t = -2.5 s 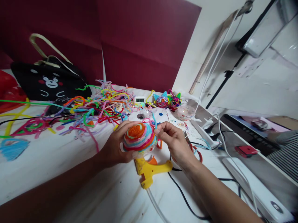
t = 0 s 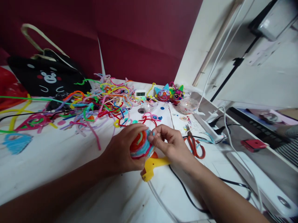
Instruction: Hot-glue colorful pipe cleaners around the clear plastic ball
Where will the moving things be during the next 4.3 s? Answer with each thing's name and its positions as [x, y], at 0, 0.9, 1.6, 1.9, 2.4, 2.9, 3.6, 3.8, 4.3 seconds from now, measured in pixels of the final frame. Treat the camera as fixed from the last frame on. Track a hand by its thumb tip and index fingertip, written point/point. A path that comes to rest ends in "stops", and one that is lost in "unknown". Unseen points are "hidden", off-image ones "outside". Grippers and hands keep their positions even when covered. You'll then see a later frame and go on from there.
clear plastic ball wrapped in colorful pipe cleaners: [142, 144] [140, 143] [139, 145] [140, 144] [141, 136] [140, 137] [130, 126] [130, 126] [126, 121]
left hand: [141, 153]/[148, 129] [139, 154]/[147, 128] [138, 159]/[148, 131] [138, 157]/[147, 128] [145, 147]/[144, 122] [140, 147]/[144, 123] [136, 134]/[132, 114] [136, 134]/[131, 113] [132, 128]/[124, 107]
right hand: [146, 137]/[154, 139] [151, 133]/[156, 135] [150, 141]/[154, 128] [151, 141]/[152, 125] [148, 139]/[154, 124] [145, 139]/[154, 126] [162, 167]/[150, 153] [165, 172]/[148, 159] [159, 169]/[148, 160]

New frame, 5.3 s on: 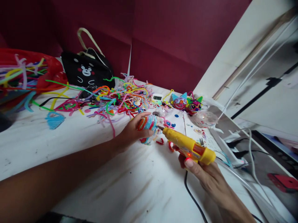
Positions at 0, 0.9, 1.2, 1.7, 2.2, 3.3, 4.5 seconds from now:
left hand: [154, 133]/[151, 115] [156, 136]/[152, 118] [156, 135]/[153, 118] stops
right hand: [184, 160]/[177, 154] [182, 161]/[175, 159] [182, 161]/[175, 155] [183, 159]/[177, 145] [182, 161]/[176, 147] [183, 158]/[175, 153] [181, 163]/[177, 147]

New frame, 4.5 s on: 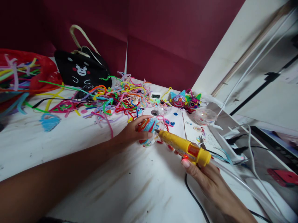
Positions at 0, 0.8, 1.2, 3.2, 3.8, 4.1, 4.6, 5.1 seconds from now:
yellow hot glue gun: [183, 147] [186, 144] [186, 145] [188, 146] [187, 147] [189, 145] [185, 150] [189, 146]
right hand: [181, 161]/[176, 146] [183, 157]/[176, 144] [183, 158]/[176, 148] [185, 162]/[178, 149] [184, 162]/[178, 149] [186, 158]/[179, 145] [183, 165]/[178, 149] [185, 161]/[181, 149]

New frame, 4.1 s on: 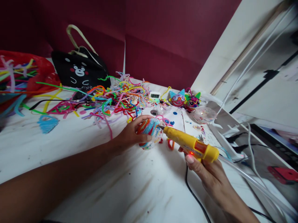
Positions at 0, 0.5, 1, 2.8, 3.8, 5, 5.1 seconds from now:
clear plastic ball wrapped in colorful pipe cleaners: [149, 133] [148, 132] [149, 132] [147, 126] [148, 128] [151, 132] [151, 132]
yellow hot glue gun: [189, 144] [185, 150] [189, 146] [196, 142] [158, 166] stops
left hand: [155, 138]/[153, 119] [153, 136]/[152, 119] [154, 138]/[153, 119] [151, 134]/[149, 115] [148, 140]/[153, 115] [151, 144]/[158, 119] [150, 144]/[158, 120]
right hand: [186, 157]/[178, 145] [183, 165]/[178, 149] [185, 161]/[181, 149] [192, 158]/[185, 147] [158, 133]/[160, 130] [161, 136]/[172, 125] [162, 136]/[172, 125]

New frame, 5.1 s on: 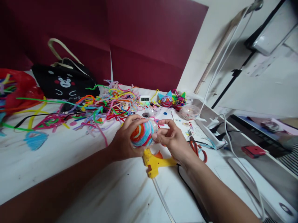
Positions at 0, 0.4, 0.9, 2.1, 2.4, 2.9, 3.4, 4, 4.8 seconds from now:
clear plastic ball wrapped in colorful pipe cleaners: [143, 133] [144, 134] [147, 130] [163, 117] [157, 121] [141, 135] [141, 137] [148, 128] [161, 118]
left hand: [144, 144]/[148, 121] [146, 142]/[147, 123] [148, 138]/[143, 116] [138, 129]/[136, 134] [137, 125]/[137, 125] [137, 119]/[145, 124] [136, 120]/[141, 124] [132, 117]/[138, 114] [167, 130]/[161, 102]
right hand: [152, 134]/[161, 124] [151, 135]/[162, 126] [157, 130]/[167, 125] [165, 126]/[177, 118] [162, 130]/[174, 121] [156, 138]/[162, 127] [149, 145]/[159, 131] [162, 131]/[169, 123] [175, 121]/[180, 117]

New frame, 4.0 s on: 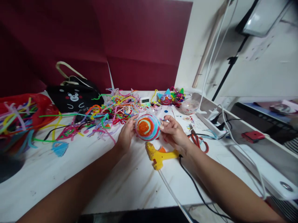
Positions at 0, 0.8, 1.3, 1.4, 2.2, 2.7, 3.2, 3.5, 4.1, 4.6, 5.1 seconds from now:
clear plastic ball wrapped in colorful pipe cleaners: [148, 128] [158, 117] [157, 115] [156, 115] [154, 114] [137, 117] [126, 121] [120, 120] [123, 121] [130, 126] [133, 131]
long red pipe cleaner: [146, 127] [146, 127] [146, 127] [146, 127] [146, 127] [146, 127] [146, 127] [146, 127] [146, 129] [152, 115] [164, 109]
left hand: [133, 120]/[138, 116] [165, 127]/[156, 104] [164, 126]/[157, 103] [162, 126]/[156, 104] [159, 120]/[155, 106] [141, 119]/[135, 106] [124, 120]/[125, 113] [117, 116]/[119, 112] [124, 121]/[120, 111] [135, 130]/[130, 115] [138, 138]/[135, 119]
right hand: [159, 128]/[166, 120] [170, 119]/[175, 114] [168, 117]/[174, 113] [169, 117]/[173, 112] [163, 123]/[169, 115] [159, 126]/[165, 117] [163, 124]/[166, 118] [159, 126]/[160, 124] [148, 124]/[147, 121] [156, 112]/[156, 109] [172, 107]/[170, 107]

